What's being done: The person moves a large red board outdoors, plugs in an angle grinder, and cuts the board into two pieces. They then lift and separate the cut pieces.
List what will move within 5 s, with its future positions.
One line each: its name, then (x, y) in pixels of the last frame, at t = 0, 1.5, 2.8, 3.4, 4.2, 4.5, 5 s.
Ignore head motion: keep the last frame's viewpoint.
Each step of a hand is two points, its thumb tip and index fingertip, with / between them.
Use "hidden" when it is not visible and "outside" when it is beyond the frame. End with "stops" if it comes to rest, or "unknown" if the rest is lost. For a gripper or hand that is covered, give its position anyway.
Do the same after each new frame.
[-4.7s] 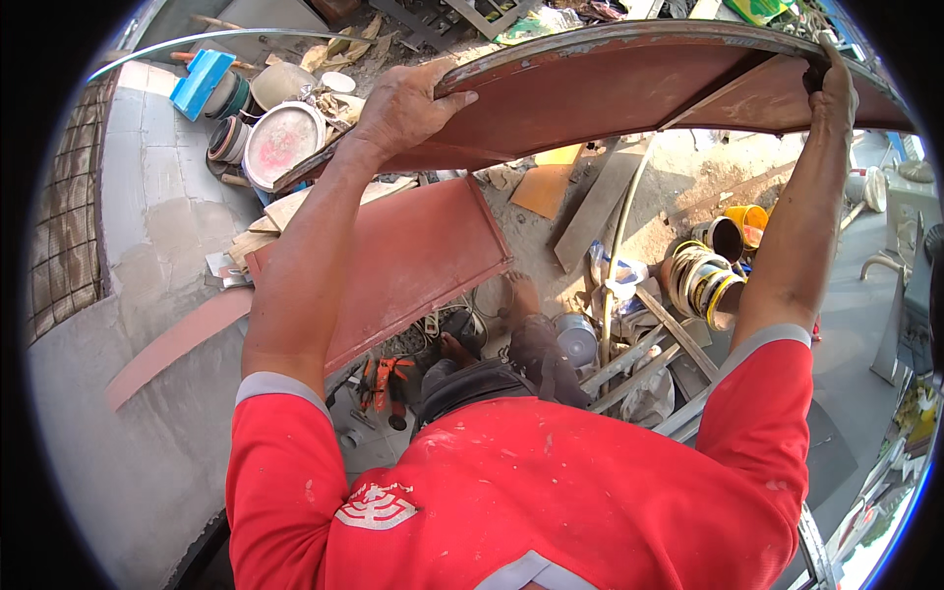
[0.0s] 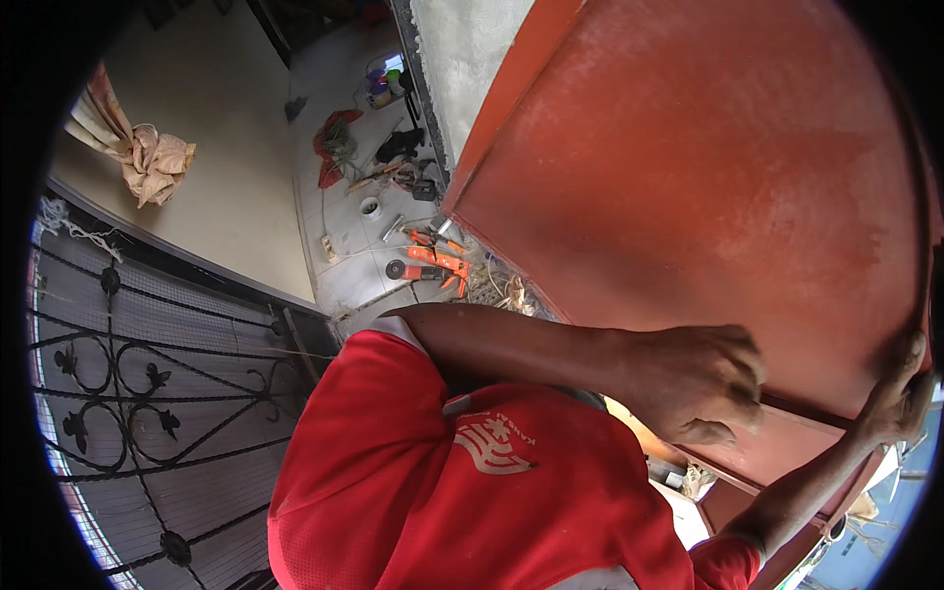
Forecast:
large red board with partly cut end section: (708, 251) (655, 381) (693, 379) (702, 380) (777, 426) (786, 439) (773, 418)
left hand: (713, 452)/(735, 426) (405, 254)/(391, 246) (621, 324)/(634, 310) (607, 301)/(616, 288) (618, 320)/(633, 317) (613, 323)/(624, 312) (633, 314)/(638, 301)
right hand: (918, 337)/(928, 342) (633, 374)/(649, 370) (669, 424)/(654, 402) (678, 481)/(666, 468) (813, 545)/(801, 551) (855, 514)/(841, 532) (817, 533)/(799, 548)

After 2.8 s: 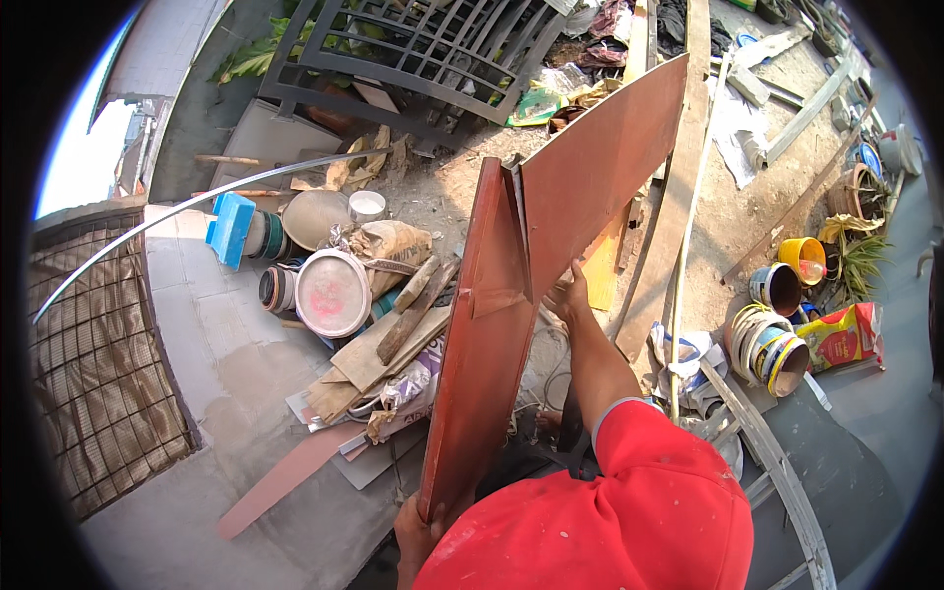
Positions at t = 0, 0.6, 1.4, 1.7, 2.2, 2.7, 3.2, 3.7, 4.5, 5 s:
large red board with partly cut end section: (499, 288) (493, 289) (488, 305) (502, 324) (474, 334) (488, 313) (487, 303) (434, 370) (444, 362) (469, 335)
left hand: (442, 510)/(425, 495) (428, 511)/(415, 502) (439, 516)/(431, 501) (444, 509)/(431, 501) (429, 499)/(415, 491) (431, 500)/(418, 493) (437, 504)/(428, 498) (423, 494)/(410, 492) (429, 510)/(418, 509) (425, 512)/(415, 512)
right hand: (576, 259)/(553, 278) (654, 250)/(638, 258) outside/(785, 9) unknown

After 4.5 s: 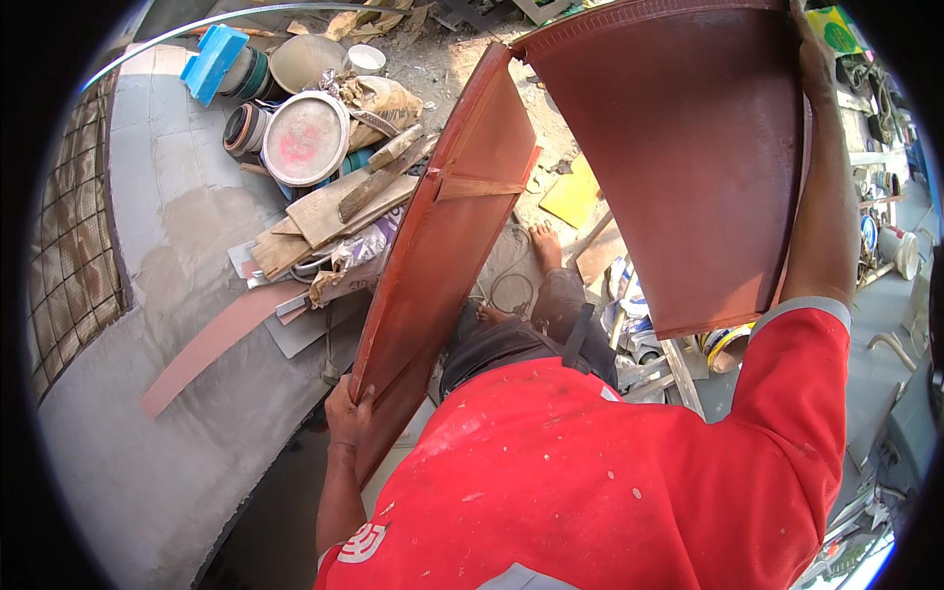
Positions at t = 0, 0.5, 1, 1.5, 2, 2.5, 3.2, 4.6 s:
large red board with partly cut end section: (457, 214) (451, 206) (454, 170) (419, 186) (355, 296) (360, 336) (414, 389) (373, 220)
left hand: (372, 388)/(360, 386) (366, 390)/(356, 389) (365, 390)/(360, 387) (337, 362)/(324, 358) (289, 293)/(283, 283) (291, 282)/(286, 277) (373, 486)/(348, 488) (347, 433)/(339, 439)

